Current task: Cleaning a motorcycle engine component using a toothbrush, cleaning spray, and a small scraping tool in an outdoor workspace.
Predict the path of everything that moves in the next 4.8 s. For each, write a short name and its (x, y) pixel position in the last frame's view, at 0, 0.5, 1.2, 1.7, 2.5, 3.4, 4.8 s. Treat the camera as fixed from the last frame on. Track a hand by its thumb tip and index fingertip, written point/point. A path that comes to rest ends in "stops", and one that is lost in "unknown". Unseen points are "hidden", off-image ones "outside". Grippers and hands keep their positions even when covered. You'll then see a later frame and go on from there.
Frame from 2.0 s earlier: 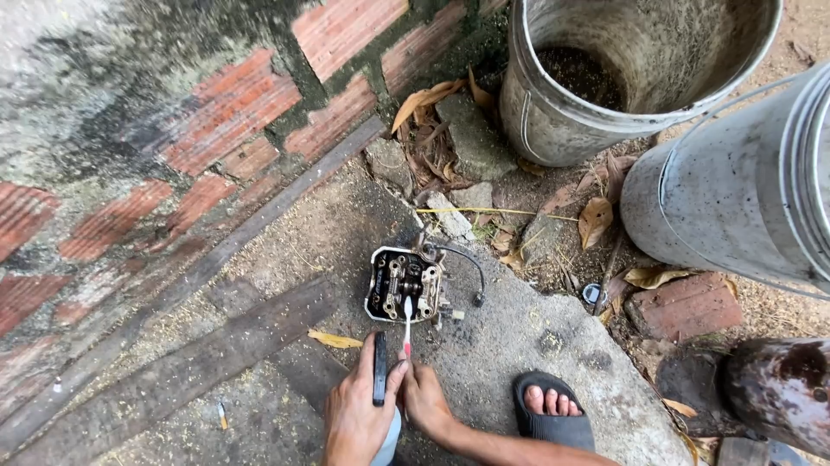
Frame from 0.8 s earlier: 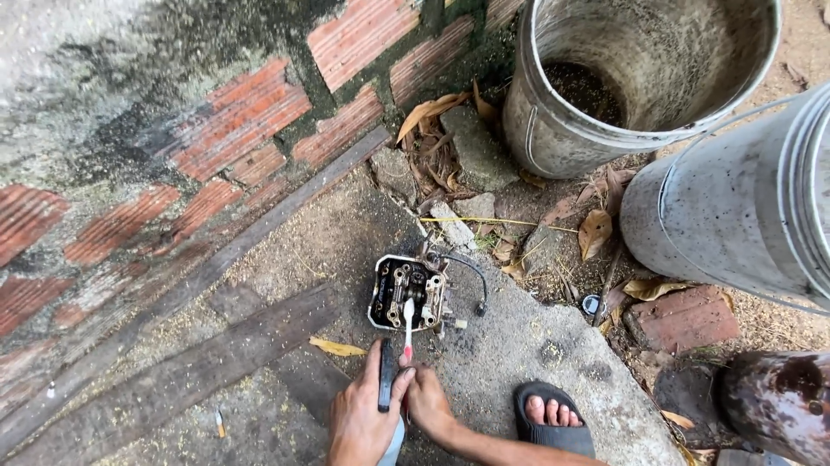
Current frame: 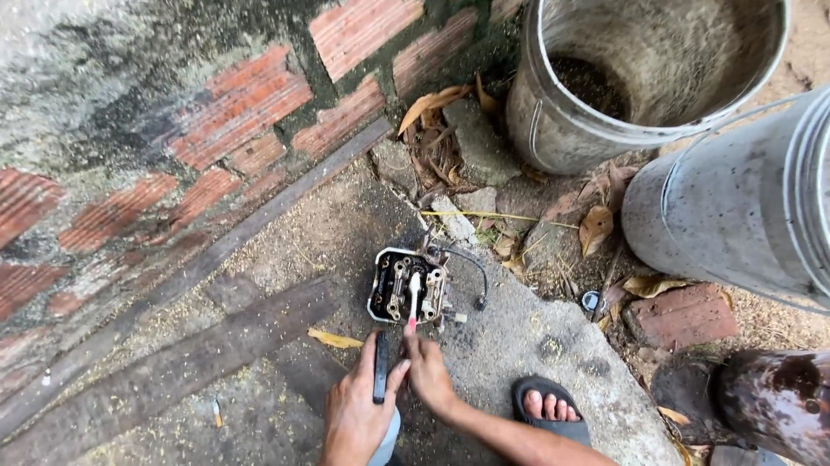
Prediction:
white and pink toothbrush: (412, 315) (411, 334) (409, 301) (406, 299) (400, 314) (393, 331) (383, 305)
spray bottle with black trigger: (385, 419) (387, 410) (382, 400) (381, 398) (225, 265) (241, 229) (241, 229)
left hand: (401, 364)/(372, 330) (406, 354)/(377, 320) (414, 322)/(391, 300) (409, 321)/(380, 292) (177, 244)/(112, 215) (390, 372)/(363, 345) (373, 333)/(365, 312)
right hand: (408, 333)/(396, 360) (408, 357)/(399, 385) (409, 321)/(405, 349) (405, 318)/(401, 345) (405, 338)/(403, 365) (391, 344)/(375, 373) (439, 357)/(436, 368)

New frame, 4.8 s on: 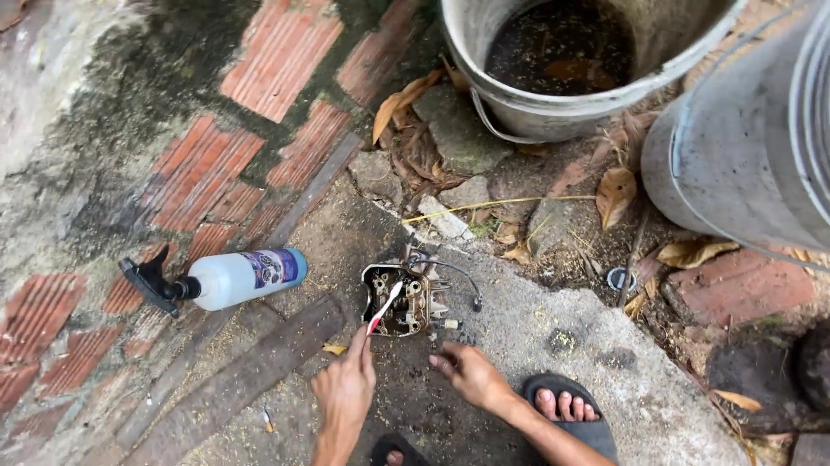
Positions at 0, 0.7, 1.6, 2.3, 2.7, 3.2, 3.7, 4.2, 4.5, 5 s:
white and pink toothbrush: (376, 317) (368, 335) (324, 332) (376, 327) (382, 308) (379, 312) (387, 313) (392, 320) (386, 308) (380, 324)
metal engine cylinder head: (397, 299) (397, 299) (392, 278) (381, 278) (385, 280) (397, 273) (393, 275) (388, 280) (386, 284) (381, 286)
left hand: (368, 346)/(361, 326) (361, 373)/(351, 354) (312, 371)/(309, 357) (392, 363)/(371, 332) (390, 355)/(377, 314) (391, 350)/(375, 316) (409, 355)/(382, 323) (411, 358)/(387, 328) (402, 344)/(381, 315) (392, 355)/(378, 335)
right hand: (433, 362)/(434, 372) (446, 319)/(455, 289) (430, 299)/(423, 280) (410, 288)/(414, 260) (414, 281)/(424, 254) (431, 276)/(438, 254) (427, 282)/(439, 258) (421, 287)/(432, 254) (415, 292)/(429, 258) (408, 293)/(419, 257)

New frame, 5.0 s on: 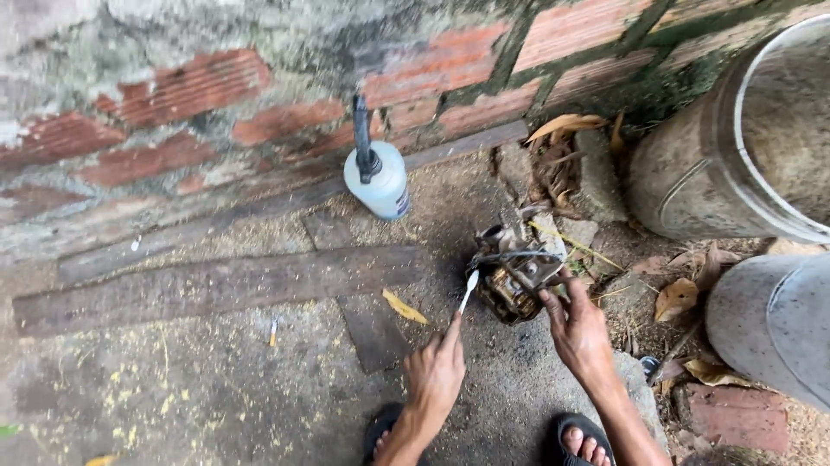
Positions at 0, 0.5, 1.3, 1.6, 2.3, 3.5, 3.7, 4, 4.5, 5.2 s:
white and pink toothbrush: (463, 304) (450, 308) (517, 304) (527, 288) (513, 329) (526, 330) (505, 326) (509, 321) (484, 324) (490, 318)
metal engine cylinder head: (516, 273) (520, 270) (519, 278) (516, 283) (508, 295) (507, 296) (507, 296) (507, 297) (508, 296) (520, 295)
left hand: (459, 338)/(455, 312) (445, 340)/(444, 319) (512, 336)/(509, 309) (519, 325)/(519, 293) (503, 373)/(510, 340) (509, 372)/(517, 339) (496, 368)/(497, 333) (500, 369)/(502, 325) (475, 361)/(474, 331) (487, 350)/(486, 327)
right hand: (545, 294)/(561, 269) (556, 286)/(566, 273) (580, 292)/(565, 295) (571, 308)/(564, 302) (552, 328)/(539, 331) (548, 332)/(537, 337) (549, 332)/(538, 335) (550, 334)/(538, 333) (550, 333)/(538, 335) (556, 331)/(549, 331)

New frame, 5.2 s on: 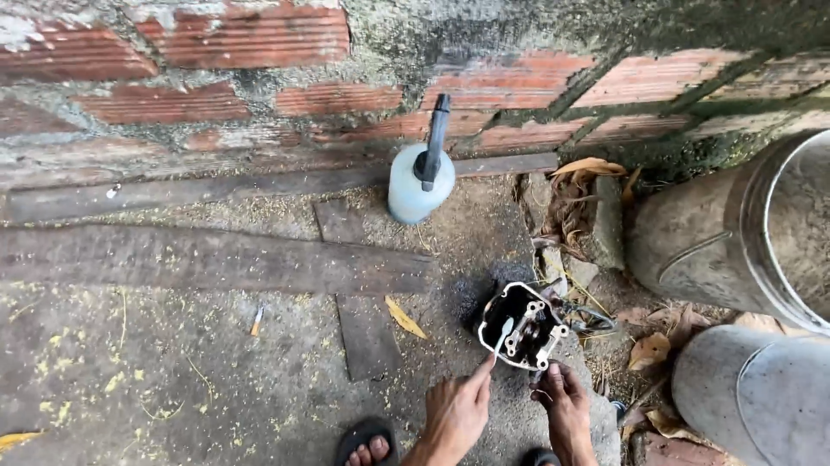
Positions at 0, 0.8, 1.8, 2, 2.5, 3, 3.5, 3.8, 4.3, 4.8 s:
white and pink toothbrush: (498, 347) (508, 338) (481, 368) (466, 353) (469, 337) (455, 332) (451, 351) (460, 346) (464, 330) (466, 332)
metal engine cylinder head: (523, 326) (530, 328) (524, 323) (516, 323) (503, 324) (499, 325) (497, 324) (506, 324) (520, 325) (515, 326)
left hand: (491, 380)/(492, 355) (497, 363)/(505, 345) (466, 397)/(470, 375) (456, 389)/(457, 361) (466, 375)/(463, 347) (450, 377)/(448, 339) (442, 392)/(443, 362) (453, 381)/(455, 356) (460, 360)/(462, 338) (460, 360)/(462, 338)
right hand: (555, 369)/(545, 367) (561, 371)/(551, 373) (555, 369)/(546, 367) (538, 375)/(531, 372) (505, 385)/(502, 370) (493, 383)/(493, 371) (487, 383)/(483, 371) (492, 379)/(490, 372) (505, 381)/(507, 374) (502, 383)/(500, 376)

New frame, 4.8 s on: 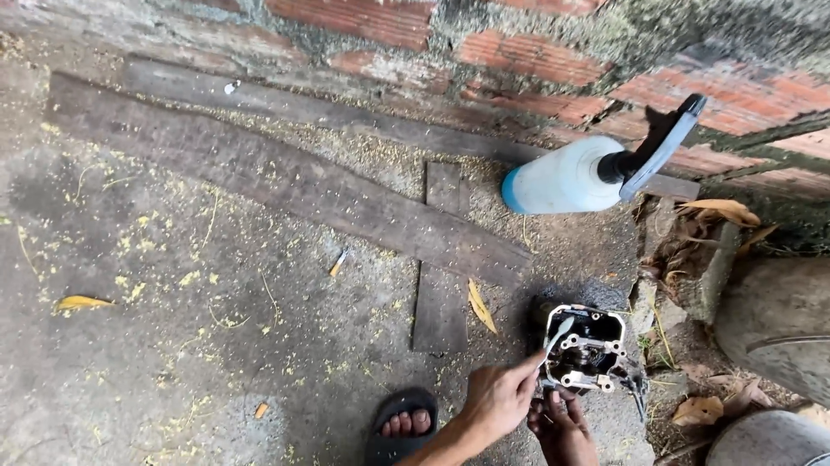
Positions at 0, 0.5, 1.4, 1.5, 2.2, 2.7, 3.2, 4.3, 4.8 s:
white and pink toothbrush: (550, 346) (533, 345) (501, 345) (491, 336) (507, 331) (564, 377) (593, 370) (647, 335) (626, 370)
metal engine cylinder head: (582, 348) (570, 343) (567, 336) (561, 335) (626, 339) (663, 356) (681, 355) stops
left hand: (537, 372)/(542, 350) (515, 392)/(523, 349) (483, 378)/(489, 347) (470, 367)/(471, 341) (491, 359)/(485, 326) (546, 390)/(551, 373) (564, 378)/(568, 377) (611, 355)/(629, 340) (589, 402)/(612, 377)
right hand: (554, 399)/(552, 392) (542, 393)/(544, 390) (589, 397)/(582, 385) (578, 391)/(572, 375) (654, 370)/(654, 375) (711, 367)/(692, 331) (725, 360)/(717, 334) (745, 360)/(735, 345) (737, 350)/(728, 340)

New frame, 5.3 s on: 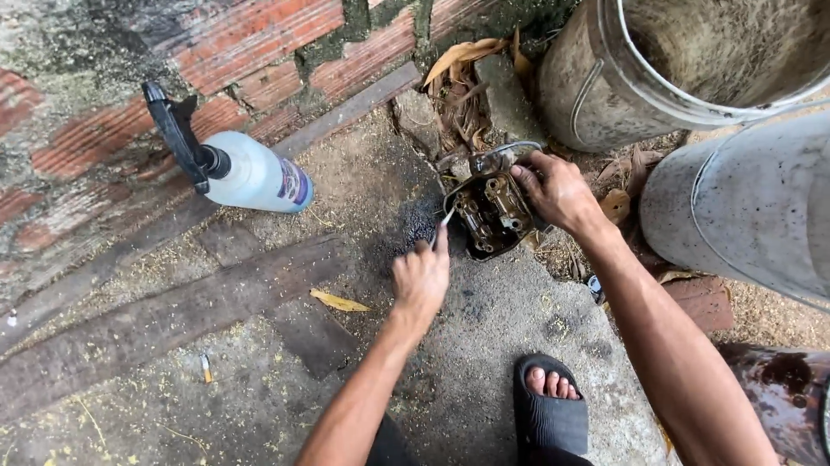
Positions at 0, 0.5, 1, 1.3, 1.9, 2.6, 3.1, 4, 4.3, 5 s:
white and pink toothbrush: (445, 221) (433, 220) (433, 236) (439, 241) (472, 256) (462, 237) (476, 258) (465, 228) (486, 248) (490, 279)
metal engine cylinder head: (492, 208) (491, 202) (488, 205) (486, 208) (497, 207) (508, 209) (524, 210) (504, 220) (509, 217) (516, 230)
left hand: (432, 261)/(442, 228) (413, 250)/(431, 220) (417, 277)/(425, 247) (428, 281)/(433, 245) (466, 305)/(468, 269) (447, 282)/(452, 244) (468, 290)/(474, 269) (464, 270)/(467, 243) (484, 275)/(479, 248) (483, 318)/(482, 285)
right hand: (516, 170)/(517, 165) (498, 167)/(498, 161) (501, 168)/(499, 166) (497, 171)/(495, 167) (515, 176)/(510, 165) (533, 171)/(529, 161) (559, 173)/(553, 167) (527, 182)/(523, 172) (539, 184)/(539, 177) (550, 204)/(548, 193)

